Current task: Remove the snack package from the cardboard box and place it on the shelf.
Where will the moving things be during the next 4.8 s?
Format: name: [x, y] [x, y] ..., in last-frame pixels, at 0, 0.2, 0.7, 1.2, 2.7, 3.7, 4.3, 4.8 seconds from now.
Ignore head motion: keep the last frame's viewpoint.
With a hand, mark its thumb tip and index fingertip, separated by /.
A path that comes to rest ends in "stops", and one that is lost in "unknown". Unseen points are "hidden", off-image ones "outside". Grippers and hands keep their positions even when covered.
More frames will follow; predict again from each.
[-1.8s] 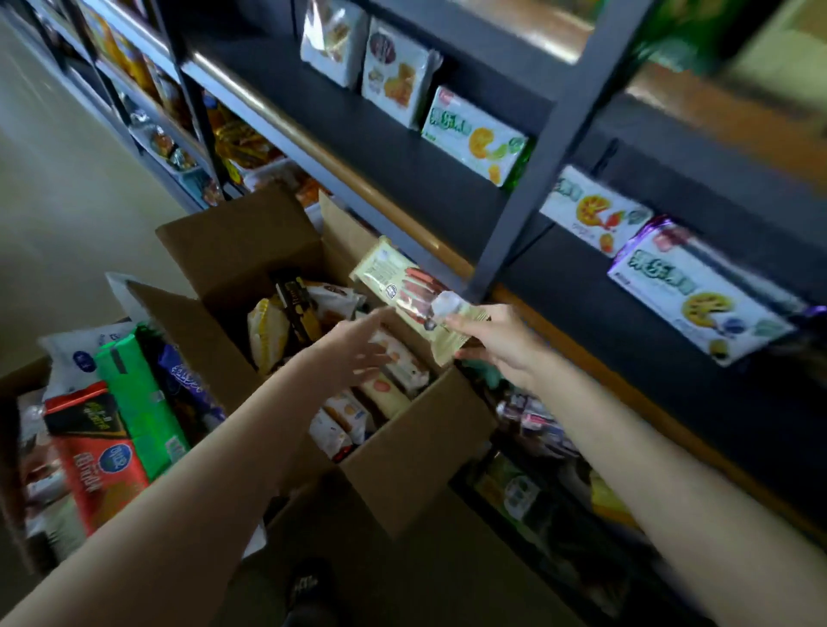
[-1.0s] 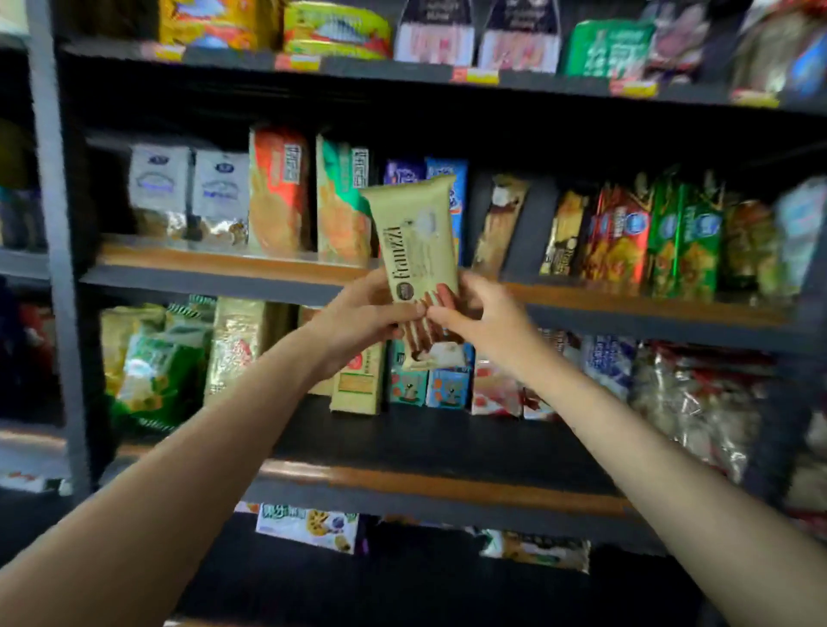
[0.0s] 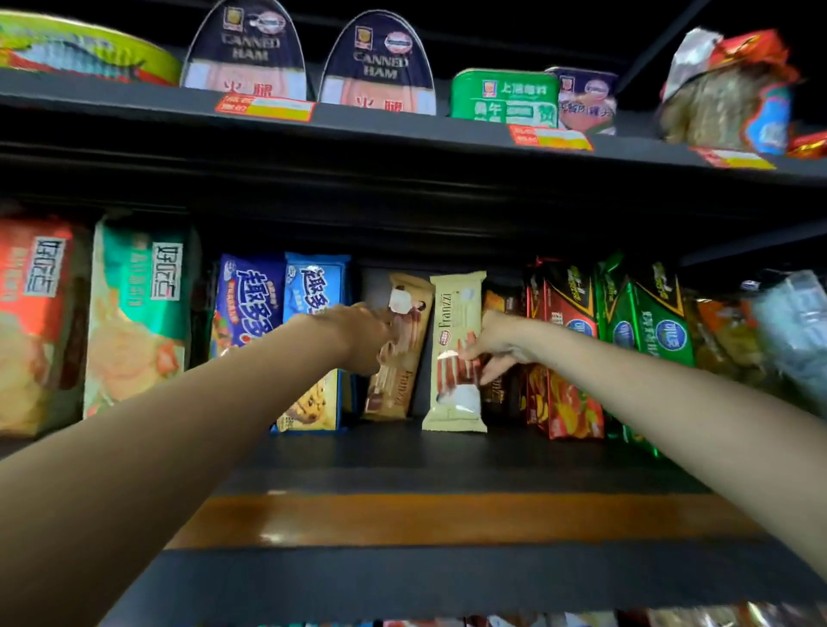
dark brown Franzzi cookie pack: hidden hidden hidden hidden hidden outside [500, 312] [546, 338]
left hand: [377, 356]/[400, 328] [370, 367]/[410, 346] [379, 367]/[406, 350] [191, 320]/[222, 304] unknown
right hand: [461, 364]/[466, 339] [454, 360]/[468, 335] [451, 346]/[468, 332] [299, 329]/[311, 300] unknown

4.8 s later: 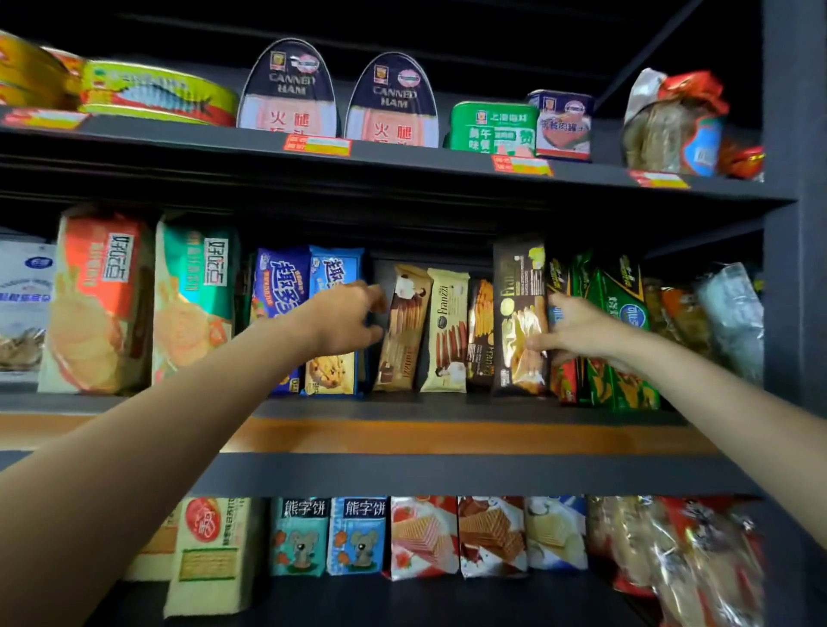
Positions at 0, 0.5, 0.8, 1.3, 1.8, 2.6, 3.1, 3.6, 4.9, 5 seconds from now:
dark brown Franzzi cookie pack: [521, 317] [510, 331] [490, 340] [490, 343] [491, 336] hidden hidden hidden hidden hidden
left hand: [382, 327]/[385, 303] [413, 329]/[426, 301] [417, 373]/[450, 353] [398, 376]/[428, 354] [393, 379]/[414, 350] outside unknown
right hand: [520, 350]/[537, 298] [513, 351]/[525, 316] [501, 350]/[513, 291] [487, 359]/[481, 299] [513, 326]/[482, 300] outside unknown

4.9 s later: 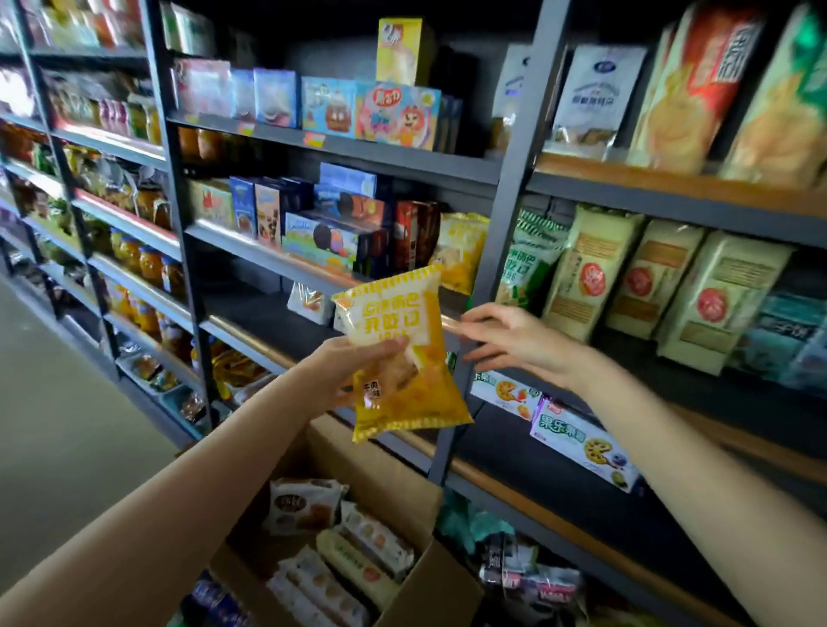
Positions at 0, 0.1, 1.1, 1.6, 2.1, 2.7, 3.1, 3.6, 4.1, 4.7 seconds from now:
yellow snack bag: [398, 352] [421, 341] [494, 258] [409, 308] [439, 253] [444, 268] stops
white square cookie pack: [304, 505] [304, 505] [304, 505] [304, 505] [304, 505] [304, 505] [304, 505] [293, 504] [284, 423] [311, 343]
left hand: [409, 344]/[397, 352] [431, 331]/[418, 338] [463, 305]/[450, 262] [357, 297]/[356, 282] [393, 275]/[405, 253] [293, 372]/[299, 364] [227, 467]/[230, 460] [231, 500]/[240, 487] [273, 436]/[268, 400] [265, 348]/[252, 315]
right hand: [457, 328]/[455, 325] [459, 331]/[462, 316] [494, 304]/[520, 260] [402, 307]/[419, 308] [423, 261]/[457, 258] [342, 358]/[337, 331] [314, 487]/[316, 464] [311, 499]/[303, 479] [305, 413]/[288, 394] [325, 359]/[336, 335]

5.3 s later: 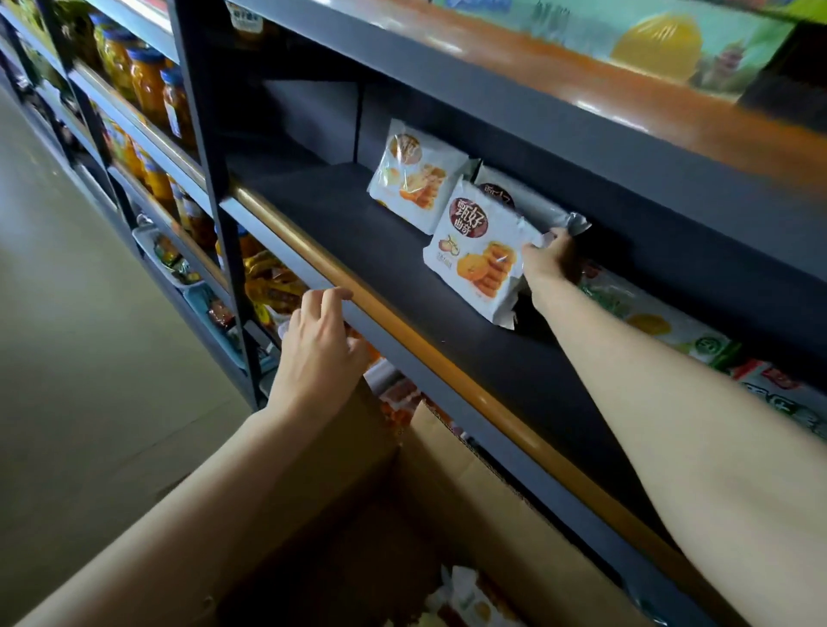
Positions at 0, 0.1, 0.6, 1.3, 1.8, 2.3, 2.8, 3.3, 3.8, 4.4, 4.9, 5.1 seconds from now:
white square cookie pack: [482, 249] [485, 247] [501, 264] stops
green-ended biscuit pack: [478, 601] [478, 601] [478, 601] [470, 605] outside outside hidden outside outside hidden hidden hidden
left hand: [350, 331]/[345, 285] [352, 341]/[343, 296] [314, 460]/[313, 406] [355, 617]/[356, 554] outside unknown
right hand: [526, 245]/[539, 233] [532, 246]/[537, 234] [487, 348]/[499, 303] outside/[481, 568] outside unknown

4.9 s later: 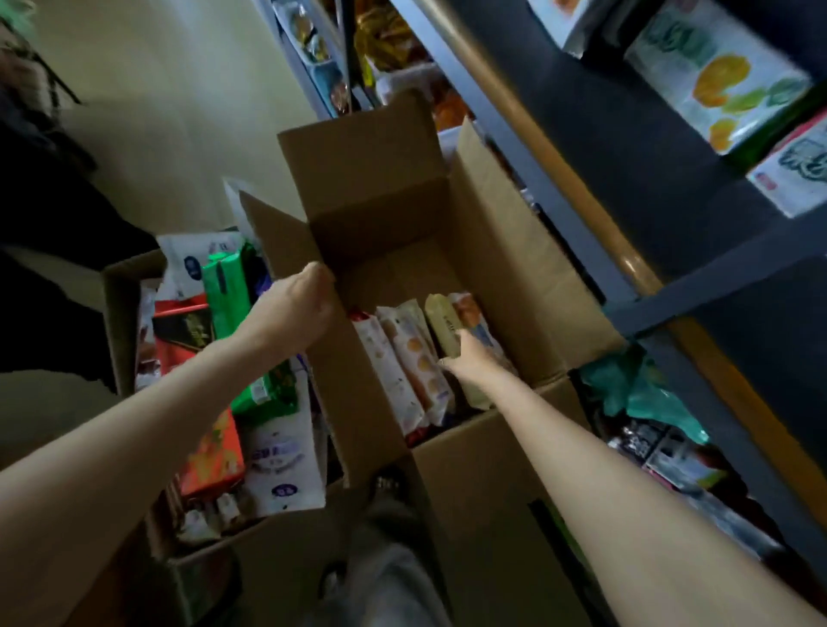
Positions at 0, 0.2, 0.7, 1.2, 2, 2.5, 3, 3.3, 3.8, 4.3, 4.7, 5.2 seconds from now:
blue-ended biscuit pack: [415, 362] [416, 357] [443, 271] [546, 306] outside outside outside outside outside stops
left hand: [326, 298]/[330, 280] [349, 289]/[353, 269] [393, 251]/[386, 231] [532, 298]/[515, 249] outside outside outside outside outside [395, 548]/[390, 503] [336, 355]/[341, 328] [359, 307]/[364, 281]
right hand: [439, 358]/[457, 329] [410, 362]/[419, 357] [436, 279]/[438, 277] [523, 313]/[535, 281] unknown

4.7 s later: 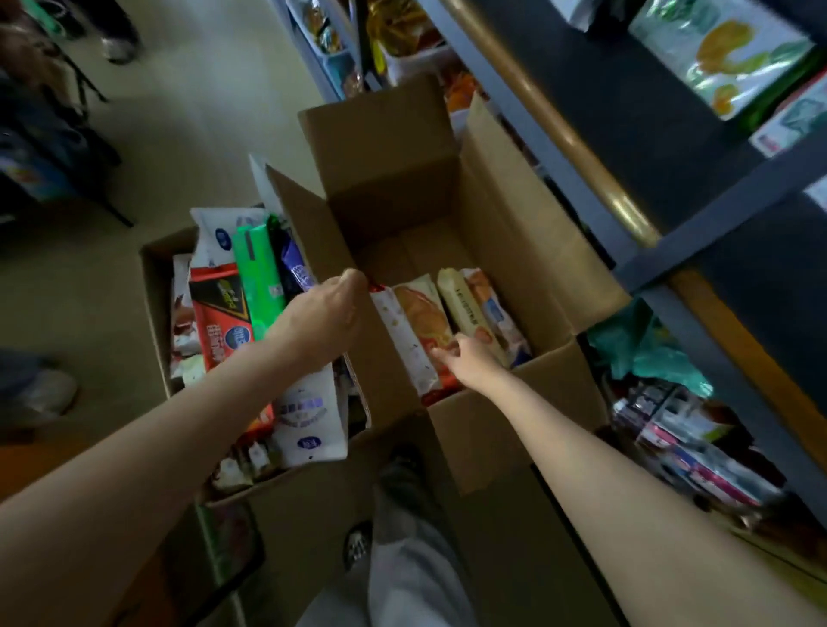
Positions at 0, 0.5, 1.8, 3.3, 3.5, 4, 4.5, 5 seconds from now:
white and red strawberry biscuit pack: [404, 343] [415, 339] hidden outside outside [598, 144] [563, 69] [595, 191]
left hand: [358, 308]/[363, 286] [378, 274]/[382, 251] unknown
right hand: [432, 351]/[448, 344] [410, 351]/[425, 336] unknown

